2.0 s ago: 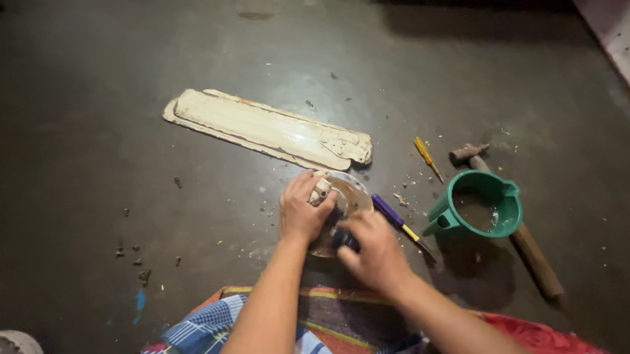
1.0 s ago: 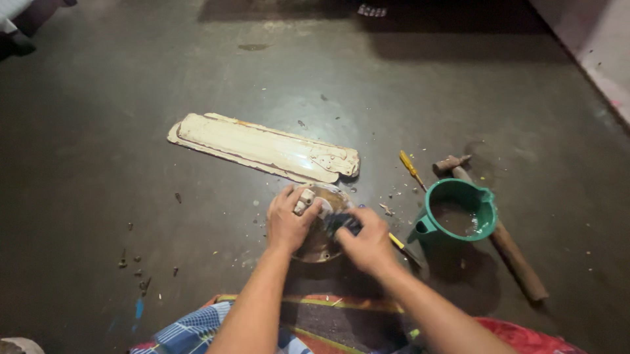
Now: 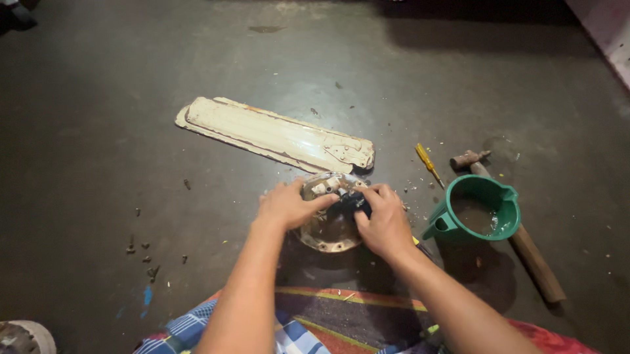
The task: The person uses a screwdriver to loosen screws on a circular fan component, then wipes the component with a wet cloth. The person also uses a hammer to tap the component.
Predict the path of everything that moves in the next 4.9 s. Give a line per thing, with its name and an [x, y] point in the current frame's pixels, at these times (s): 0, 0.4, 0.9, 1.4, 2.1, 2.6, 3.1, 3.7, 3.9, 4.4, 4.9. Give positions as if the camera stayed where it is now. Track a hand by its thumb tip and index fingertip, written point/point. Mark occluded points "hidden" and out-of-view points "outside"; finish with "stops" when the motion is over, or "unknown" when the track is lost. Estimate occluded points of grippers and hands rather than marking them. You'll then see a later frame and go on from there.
round metal fan motor housing: [333, 212] [334, 216] [329, 216] [329, 217] [329, 224] [329, 234] [328, 232] [331, 229] [339, 225] [347, 212] [348, 212]
dark wet cloth: [353, 204] [359, 206] [357, 212] [356, 210] [359, 213] [357, 213] [366, 220] [341, 251] [319, 261] [349, 251] [387, 200]
left hand: [332, 202]/[302, 185] [300, 201]/[286, 204] [294, 194]/[291, 196] [285, 216]/[271, 231] [279, 200]/[275, 209] [288, 234]/[274, 243] [289, 216]/[286, 232] [291, 219]/[298, 236] [299, 220]/[306, 234] [306, 207]/[309, 223] [307, 173]/[300, 184]
right hand: [362, 211]/[358, 190] [359, 214]/[358, 193] [356, 220]/[355, 201] [358, 221]/[360, 202] [361, 229]/[364, 210] [364, 228]/[367, 210] [364, 235]/[374, 228] [344, 283]/[346, 252] [333, 287]/[322, 258] [358, 267]/[354, 246] [393, 207]/[396, 191]

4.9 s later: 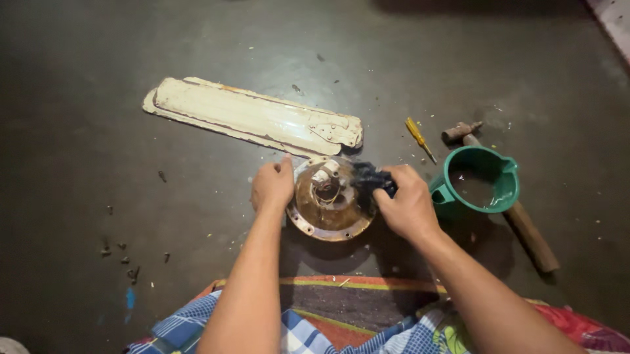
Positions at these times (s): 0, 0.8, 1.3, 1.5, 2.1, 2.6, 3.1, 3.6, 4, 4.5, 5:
round metal fan motor housing: [332, 198] [332, 199] [332, 209] [333, 210] [330, 214] [336, 220] [336, 220] [336, 220] [341, 208] [347, 217] [356, 208]
dark wet cloth: [372, 182] [350, 203] [362, 212] [352, 225] [365, 231] [387, 203] [420, 215] [438, 210] [394, 204] [392, 220] [393, 220]
left hand: [287, 157]/[282, 170] [302, 178]/[287, 197] [293, 184]/[288, 201] [290, 190]/[286, 206] [285, 179]/[282, 201] [273, 204]/[266, 222] [284, 192]/[273, 186] [294, 175]/[288, 180] [301, 194]/[292, 199] [309, 200]/[300, 220] [319, 210]/[326, 225]
right hand: [379, 189]/[381, 172] [357, 213]/[350, 193] [361, 222]/[362, 201] [352, 241]/[352, 224] [366, 241]/[369, 225] [392, 214]/[392, 198] [407, 234]/[418, 208] [422, 226]/[426, 216] [382, 209]/[398, 193] [382, 226]/[408, 213] [388, 233]/[405, 213]

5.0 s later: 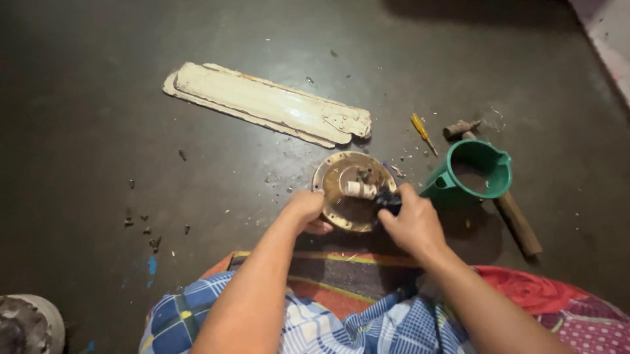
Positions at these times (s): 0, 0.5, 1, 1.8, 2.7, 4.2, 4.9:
dark wet cloth: [389, 201] [402, 190] [371, 223] [314, 204] [359, 224] [313, 174] [322, 168]
left hand: [320, 191]/[325, 206] [329, 184]/[315, 202] [327, 190]/[318, 204] [297, 160]/[308, 187] [333, 180]/[333, 195] [346, 204]/[319, 187] [346, 204]/[321, 190]
right hand: [384, 211]/[400, 195] [397, 200]/[410, 185] [365, 235]/[384, 228] [333, 229]/[317, 206] [371, 238]/[366, 217] [333, 164]/[306, 162] [347, 163]/[319, 159]

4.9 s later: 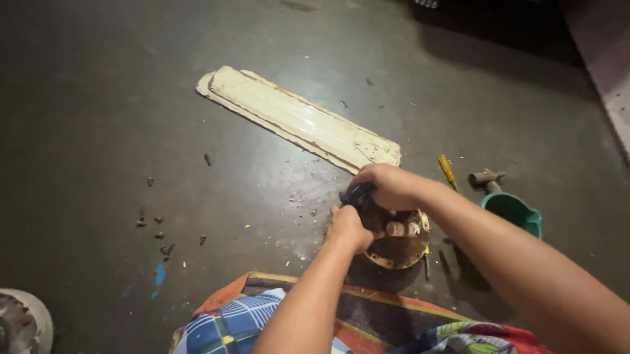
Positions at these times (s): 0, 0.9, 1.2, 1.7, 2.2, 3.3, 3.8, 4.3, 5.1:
dark wet cloth: [358, 196] [428, 210] [410, 186] [394, 179] [409, 179] [402, 182] [430, 224] [416, 197] [429, 237]
left hand: [382, 237]/[353, 218] [388, 236]/[345, 202] [389, 234]/[344, 200] [387, 236]/[346, 195] [387, 234]/[348, 198] [378, 235]/[348, 191] [378, 232]/[354, 187] stops
right hand: [387, 194]/[357, 186] [423, 197]/[427, 206] [396, 188]/[403, 179] [385, 185]/[392, 178] [393, 183]/[400, 173] [400, 186]/[402, 179] [430, 227]/[428, 221] [417, 199]/[413, 192] [423, 236]/[425, 226]

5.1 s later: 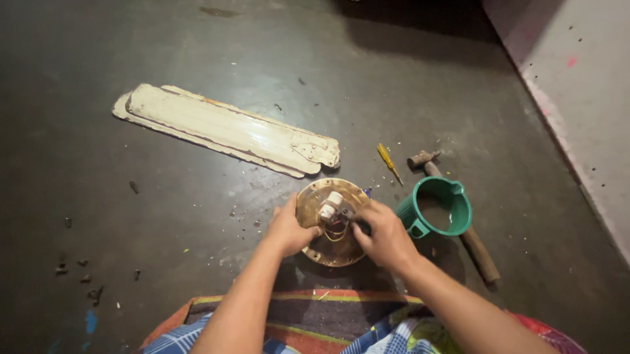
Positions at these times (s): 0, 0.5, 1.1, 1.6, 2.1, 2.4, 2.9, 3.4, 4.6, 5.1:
dark wet cloth: [362, 227] [364, 228] [373, 226] [374, 229] [321, 183] [293, 186] [292, 236] [318, 267] [362, 207] [340, 197]
left hand: [319, 233]/[292, 191] [321, 234]/[292, 192] [325, 229]/[294, 188] [325, 230]/[301, 195] [275, 184]/[292, 209] [259, 179]/[294, 197] [261, 178]/[285, 198] [261, 176]/[293, 198] [280, 141]/[316, 156] [323, 157]/[339, 166]
right hand: [357, 227]/[357, 217] [356, 229]/[357, 221] [361, 223]/[363, 220] [365, 223]/[369, 222] [304, 183]/[310, 176] [297, 208]/[295, 188] [305, 260]/[287, 231] [318, 294]/[306, 262] [388, 199]/[341, 190] [352, 203]/[326, 195]

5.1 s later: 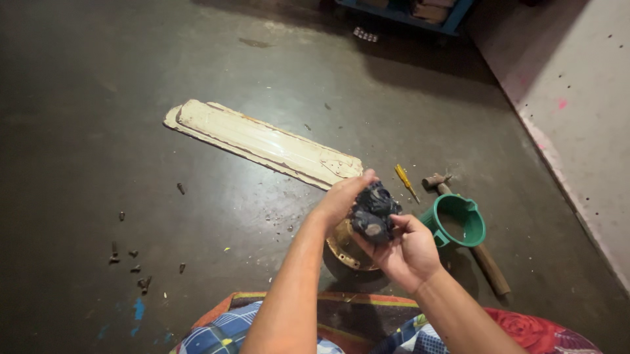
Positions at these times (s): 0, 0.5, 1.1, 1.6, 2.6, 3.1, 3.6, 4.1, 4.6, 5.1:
dark wet cloth: [374, 212] [386, 224] [456, 220] [448, 212] [538, 225] stops
green plastic mug: [455, 222] [455, 222] [455, 222] [455, 222] [463, 213] [540, 224] stops
wooden-handled hammer: [476, 249] [476, 249] [476, 249] [476, 249] [476, 249] [476, 249] [476, 249] [460, 216] [458, 215] [426, 196]
left hand: [368, 174]/[378, 184] [384, 191]/[381, 191] [356, 179]/[360, 178] [340, 185]/[338, 182] [335, 193]/[331, 184] [316, 188]/[308, 171] [323, 189]/[317, 172] [339, 198]/[335, 186] [378, 250]/[344, 199] [351, 256]/[343, 203]
right hand: [395, 215]/[369, 208] [402, 216]/[385, 221] [469, 225]/[491, 203] [444, 219]/[435, 218] [486, 220]/[481, 227] [540, 238]/[534, 242] [499, 223]/[492, 243] [467, 248]/[473, 240] [437, 215]/[437, 218] [405, 210]/[411, 198]

